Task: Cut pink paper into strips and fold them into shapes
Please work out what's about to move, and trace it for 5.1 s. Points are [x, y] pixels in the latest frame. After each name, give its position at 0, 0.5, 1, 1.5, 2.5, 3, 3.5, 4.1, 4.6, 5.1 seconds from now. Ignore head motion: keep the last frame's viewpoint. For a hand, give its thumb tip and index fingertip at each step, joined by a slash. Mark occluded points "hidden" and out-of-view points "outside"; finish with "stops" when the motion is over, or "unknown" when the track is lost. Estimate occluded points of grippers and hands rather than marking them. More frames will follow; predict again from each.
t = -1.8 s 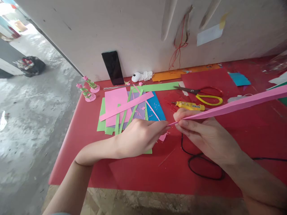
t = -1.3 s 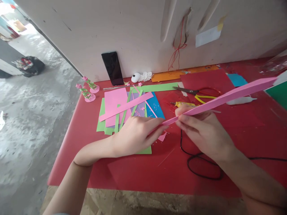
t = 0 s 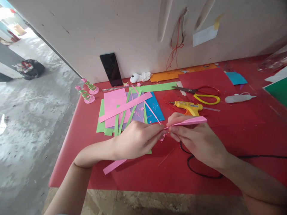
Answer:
long folded pink paper strip: [166, 128] [168, 126] [164, 132] [163, 120] [161, 124] [161, 128] [161, 122] [159, 127] [153, 129] [148, 135]
left hand: [164, 132]/[160, 138] [166, 131]/[164, 140] [164, 136]/[159, 146] [167, 122]/[163, 127] [169, 126]/[168, 133] [168, 127]/[166, 140] [164, 124]/[165, 134] [162, 127]/[162, 137] [162, 123]/[163, 135] [165, 123]/[156, 130]
right hand: [164, 128]/[171, 131] [192, 109]/[202, 113] [230, 82]/[260, 91] [190, 106]/[187, 98] [168, 124]/[171, 121] [176, 118]/[183, 119] [167, 121]/[169, 122] [165, 124]/[170, 126] [182, 105]/[184, 101] [160, 126]/[164, 129]

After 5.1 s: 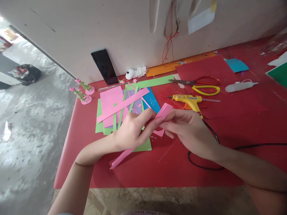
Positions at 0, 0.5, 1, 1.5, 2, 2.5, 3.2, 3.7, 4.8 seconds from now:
long folded pink paper strip: [144, 133] [142, 147] [142, 144] [138, 149] [138, 147] [139, 149] [138, 145] [133, 152] [159, 112]
left hand: [160, 119]/[152, 127] [161, 121]/[150, 132] [157, 122]/[149, 134] [157, 120]/[149, 132] [156, 120]/[148, 132] [157, 123]/[151, 134] [157, 122]/[151, 132] [158, 124]/[150, 136] [159, 117]/[153, 131]
right hand: [156, 123]/[160, 126] [164, 117]/[171, 120] [156, 128]/[161, 126] [156, 120]/[162, 123] [172, 99]/[176, 99] [160, 118]/[165, 120] [156, 124]/[161, 124] [170, 101]/[176, 105] [157, 120]/[158, 116]

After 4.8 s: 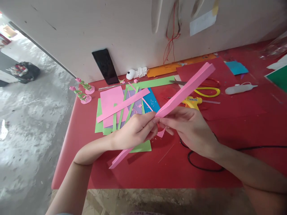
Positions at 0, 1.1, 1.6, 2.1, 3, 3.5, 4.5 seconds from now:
long folded pink paper strip: [161, 113] [161, 114] [167, 120] [172, 135] [182, 99] [175, 86] [186, 92]
left hand: [160, 118]/[153, 132] [158, 121]/[160, 134] [162, 130]/[159, 142] [166, 140]/[164, 152] [167, 123]/[163, 135] [163, 114]/[157, 131] [166, 134]/[166, 146]
right hand: [158, 121]/[159, 117] [171, 109]/[175, 109] [172, 112]/[188, 118] [206, 74]/[218, 84] [182, 92]/[188, 99] [159, 118]/[159, 118] [174, 111]/[188, 118]

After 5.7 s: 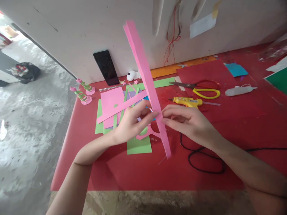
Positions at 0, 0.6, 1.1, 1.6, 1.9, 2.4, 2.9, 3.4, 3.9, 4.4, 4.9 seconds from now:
long folded pink paper strip: [151, 91] [178, 85] [165, 116] [168, 119] [173, 109] [159, 119] [162, 133] [151, 129] [155, 149] [151, 123] [163, 119]
left hand: [159, 112]/[152, 117] [159, 116]/[163, 118] [163, 124]/[149, 133] [166, 127]/[151, 134] [165, 116]/[158, 125] [159, 116]/[149, 128] [164, 124]/[152, 135] [159, 115]/[153, 125] [167, 135]/[158, 145] [155, 109]/[148, 118] [162, 121]/[151, 132]
right hand: [159, 119]/[161, 123] [164, 110]/[167, 113] [166, 115]/[172, 118] [170, 113]/[184, 119] [169, 110]/[180, 116] [160, 118]/[164, 121] [174, 105]/[181, 103] [159, 118]/[163, 118] [199, 79]/[220, 88] [149, 133]/[152, 131] [166, 115]/[173, 116]

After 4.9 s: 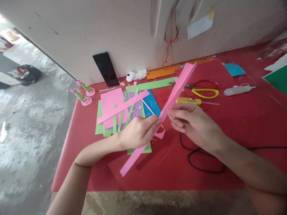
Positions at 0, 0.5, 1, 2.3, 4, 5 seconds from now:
long folded pink paper strip: [161, 119] [172, 137] [159, 119] [162, 116] [177, 100] [121, 116]
left hand: [160, 121]/[150, 132] [169, 143]/[157, 152] [161, 118]/[149, 130] [161, 120]/[152, 131] [141, 111]/[140, 108] [166, 136]/[155, 130]
right hand: [164, 115]/[171, 116] [211, 61]/[230, 69] [158, 120]/[163, 124] [165, 107]/[166, 103] [208, 91]/[208, 95] [165, 112]/[167, 125]

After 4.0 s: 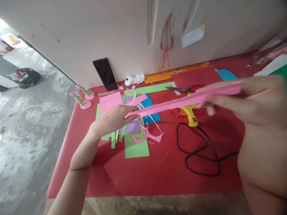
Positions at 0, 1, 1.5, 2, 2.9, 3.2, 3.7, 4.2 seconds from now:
long folded pink paper strip: [173, 105] [119, 119] [94, 154] [102, 161] [84, 107] [82, 100] [88, 96] [79, 98]
scissors with red and yellow handles: [188, 91] [188, 91] [188, 91] [188, 91] [193, 79] [184, 92] [172, 104] [182, 124]
left hand: [139, 114]/[138, 111] [162, 139]/[152, 133] [156, 147]/[153, 160] [156, 170]/[142, 176] [119, 99]/[124, 115] [116, 94]/[119, 108] [118, 93]/[119, 106] [112, 86]/[115, 98]
right hand: [200, 96]/[201, 100] [161, 116]/[163, 129] unknown

